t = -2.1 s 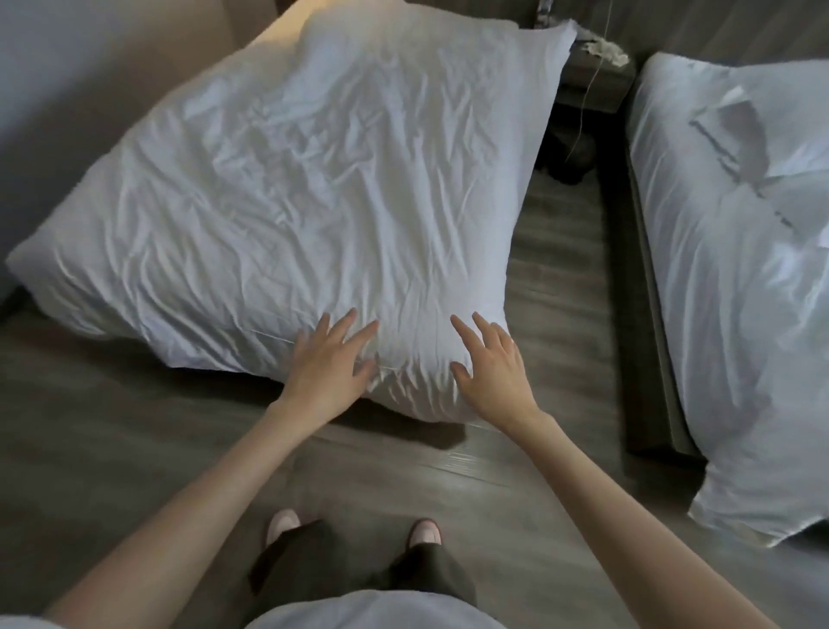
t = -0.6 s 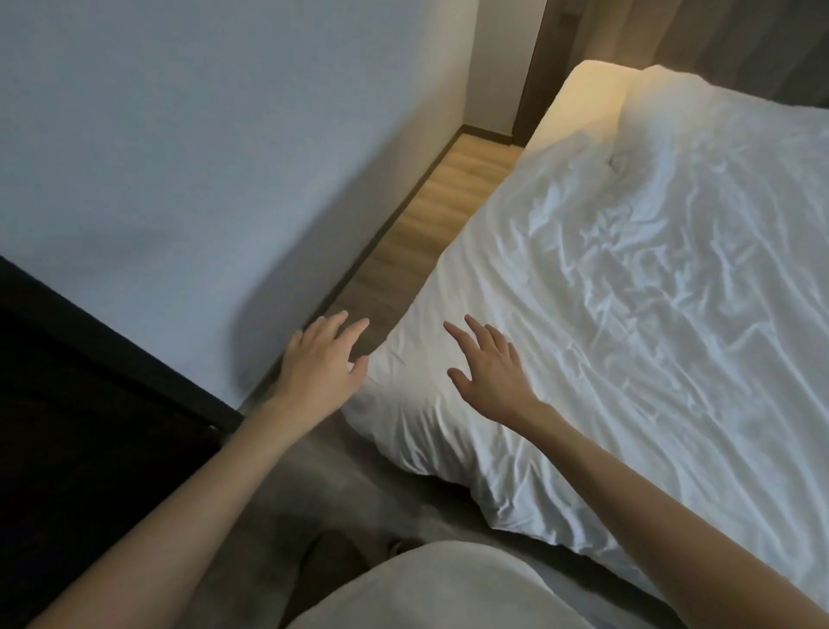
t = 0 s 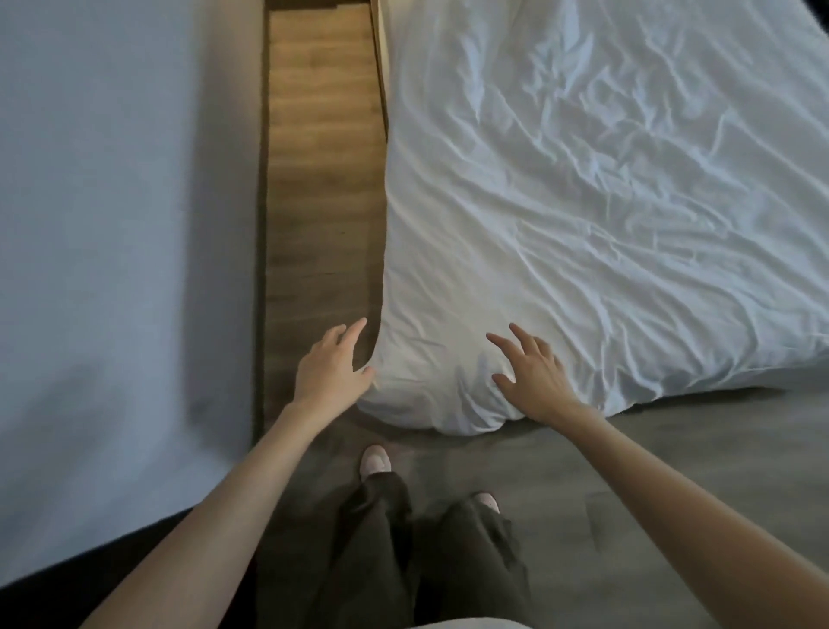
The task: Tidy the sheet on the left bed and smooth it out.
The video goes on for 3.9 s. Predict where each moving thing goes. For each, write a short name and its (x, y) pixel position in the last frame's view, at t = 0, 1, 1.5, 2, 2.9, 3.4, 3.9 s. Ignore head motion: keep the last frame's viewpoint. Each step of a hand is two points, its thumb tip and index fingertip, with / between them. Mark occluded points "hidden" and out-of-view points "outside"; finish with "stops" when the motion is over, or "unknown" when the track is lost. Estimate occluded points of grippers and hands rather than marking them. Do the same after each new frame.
white sheet: (622, 143) (531, 263) (554, 231) (569, 284) (648, 145) stops
left hand: (374, 364)/(360, 316) (400, 375)/(406, 346) (393, 385)/(403, 360) (372, 506)/(388, 473) (239, 127)/(243, 55) outside outside
right hand: (494, 374)/(489, 331) (474, 400)/(480, 341) (456, 390)/(460, 367) (457, 488)/(453, 465) (354, 189)/(366, 138) outside outside

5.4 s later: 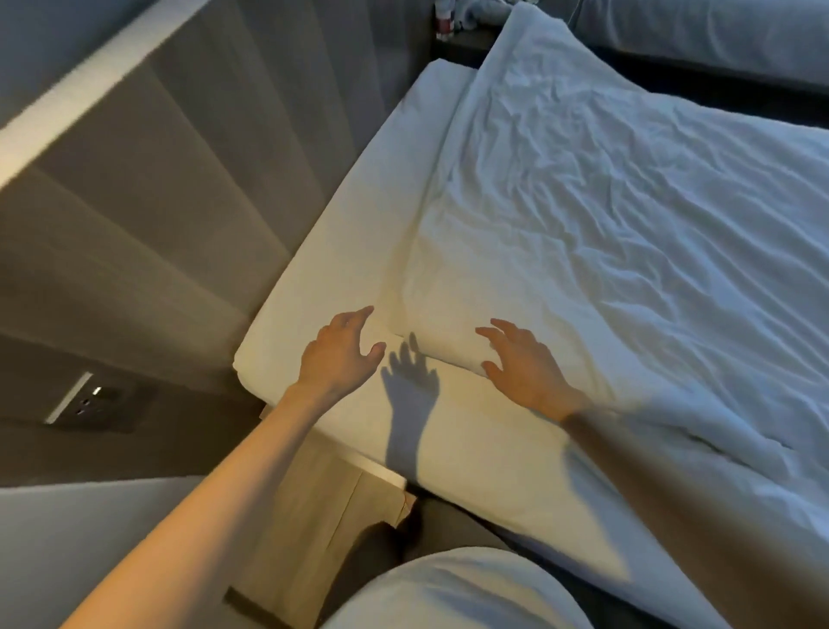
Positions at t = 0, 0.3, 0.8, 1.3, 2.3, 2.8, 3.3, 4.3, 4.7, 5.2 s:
white sheet: (674, 259) (674, 259) (646, 263) (698, 258) (687, 261) (700, 316) (681, 351) (624, 386) (675, 368) (692, 327)
left hand: (383, 340)/(369, 303) (395, 316)/(381, 278) (422, 331)/(411, 300) (476, 210)/(469, 188) (407, 339)/(451, 279) (362, 368)/(399, 364) (298, 437)/(326, 435) (304, 512)/(322, 500) (319, 439)/(350, 437) (345, 300)/(347, 313)
right hand: (482, 363)/(477, 329) (468, 347)/(473, 308) (481, 353)/(479, 347) (551, 213)/(565, 203) (515, 333)/(502, 323) (445, 416)/(446, 425) (395, 492)/(388, 505) (368, 584)/(409, 550) (429, 557)/(445, 530) (485, 410)/(484, 401)

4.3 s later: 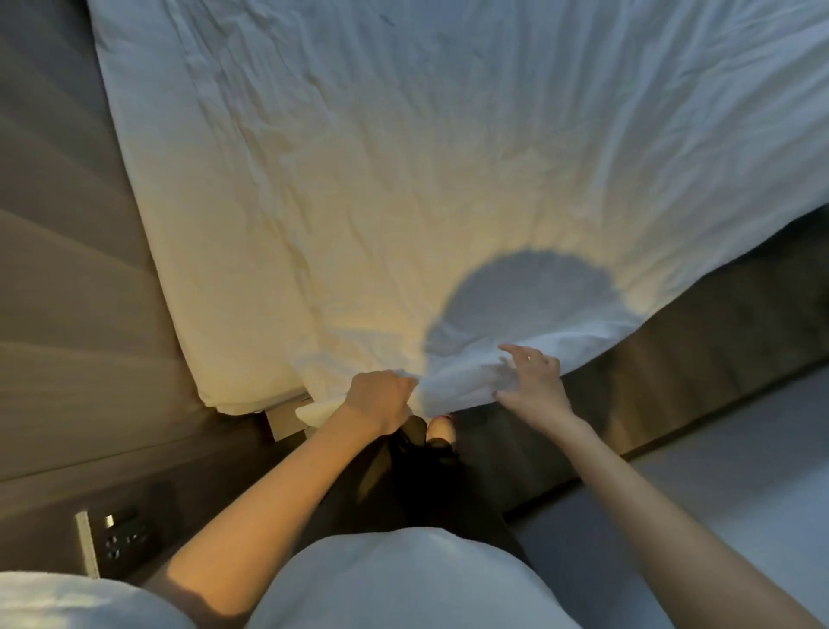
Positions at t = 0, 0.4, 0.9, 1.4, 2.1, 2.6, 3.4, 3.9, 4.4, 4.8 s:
white sheet: (518, 130) (550, 72) outside outside (562, 35) stops
left hand: (410, 398)/(412, 384) (372, 327)/(391, 308) (275, 203)/(287, 213) (187, 28)/(195, 40) (371, 135)/(367, 114) (302, 171)/(282, 161) (416, 162)/(387, 128) (536, 191)/(510, 133) outside outside
right hand: (498, 392)/(499, 348) (521, 325)/(512, 303) (476, 167)/(466, 170) outside (421, 149)/(411, 113) (417, 171)/(410, 117) (496, 138)/(471, 94) (629, 186)/(618, 119) outside outside

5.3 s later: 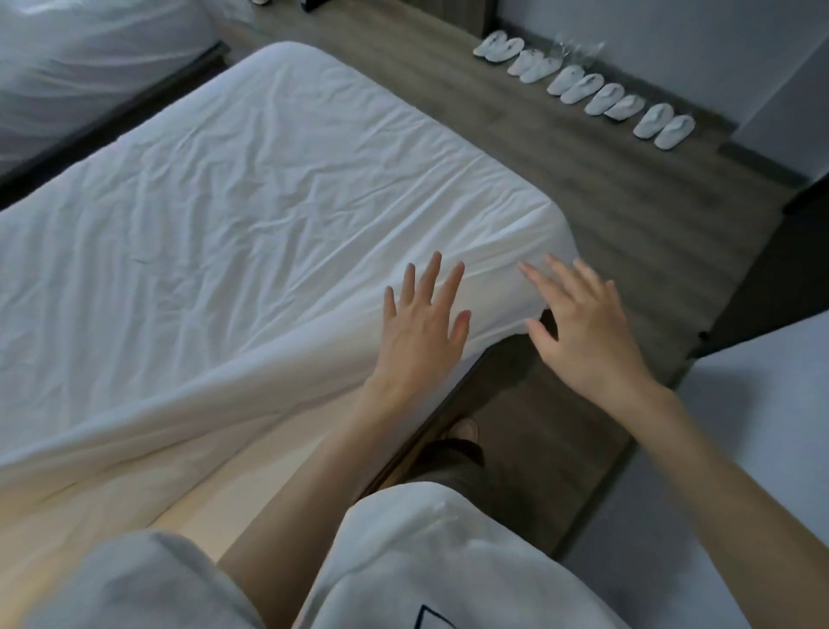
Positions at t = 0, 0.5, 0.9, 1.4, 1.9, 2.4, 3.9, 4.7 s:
white sheet: (220, 279) (220, 279) (220, 279) (220, 279) (220, 279) (220, 279) (442, 238) (406, 105)
left hand: (465, 308)/(455, 259) (524, 172)/(501, 139) (538, 213)/(499, 201) (506, 225)/(470, 234) (595, 215)/(572, 243) (613, 250)/(602, 282) (562, 252)/(562, 271) (560, 139)/(558, 160)
right hand: (527, 318)/(525, 257) (592, 162)/(569, 120) (613, 133)/(577, 109) (580, 113)/(543, 101) (582, 120)/(554, 127) (568, 214)/(555, 236) (547, 266)/(547, 288) (499, 142)/(502, 146)

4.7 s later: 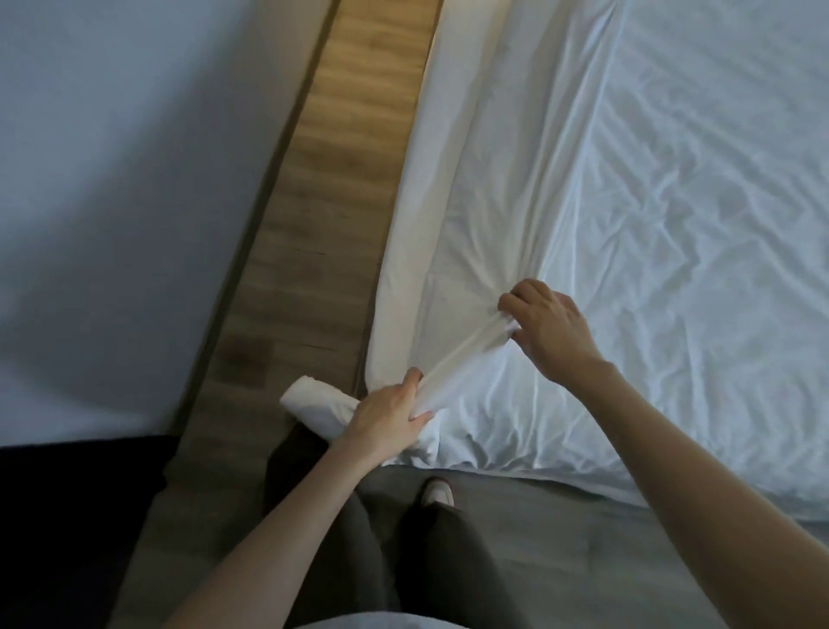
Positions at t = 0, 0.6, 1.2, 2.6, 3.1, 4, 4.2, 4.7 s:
white sheet: (661, 195) (698, 233) (828, 257) outside (780, 287) (742, 286) (742, 198) (742, 198)
left hand: (438, 405)/(423, 374) (480, 471)/(485, 431) (664, 550)/(630, 438) (705, 421)/(698, 382) (680, 390)/(676, 355) (753, 406)/(732, 368) (733, 424)/(722, 381) (721, 438)/(709, 403)
right hand: (517, 334)/(506, 315) (498, 367)/(544, 318) (683, 412)/(690, 339) outside (770, 401)/(771, 424) outside outside (824, 465)/(799, 433)

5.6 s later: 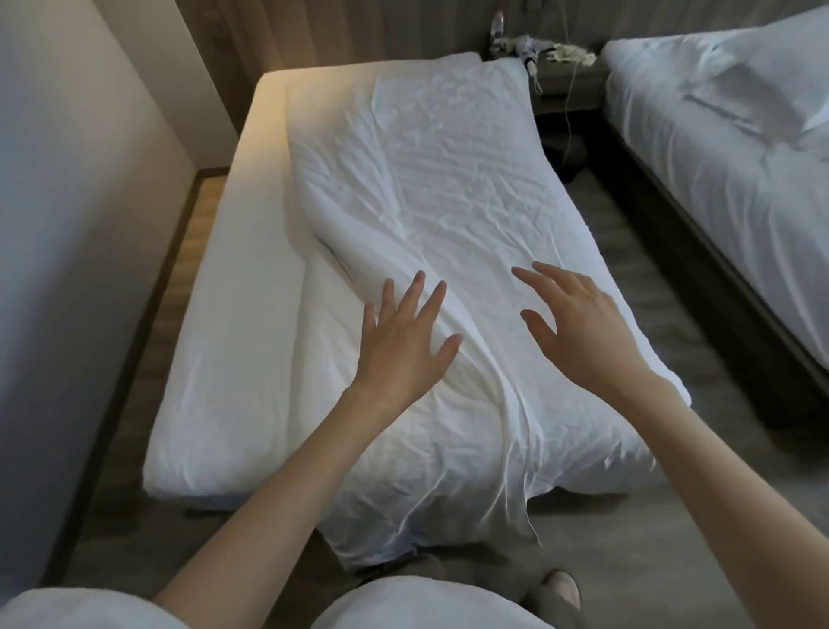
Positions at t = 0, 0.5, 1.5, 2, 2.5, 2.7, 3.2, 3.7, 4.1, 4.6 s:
left hand: (459, 329)/(438, 276) (743, 337)/(709, 282) outside outside (721, 32)/(698, 15) (669, 2)/outside outside outside (469, 9)/(452, 5) (426, 57)/(411, 57)
right hand: (526, 315)/(520, 270) outside outside outside (742, 10)/outside outside outside outside outside (419, 32)/(406, 34)

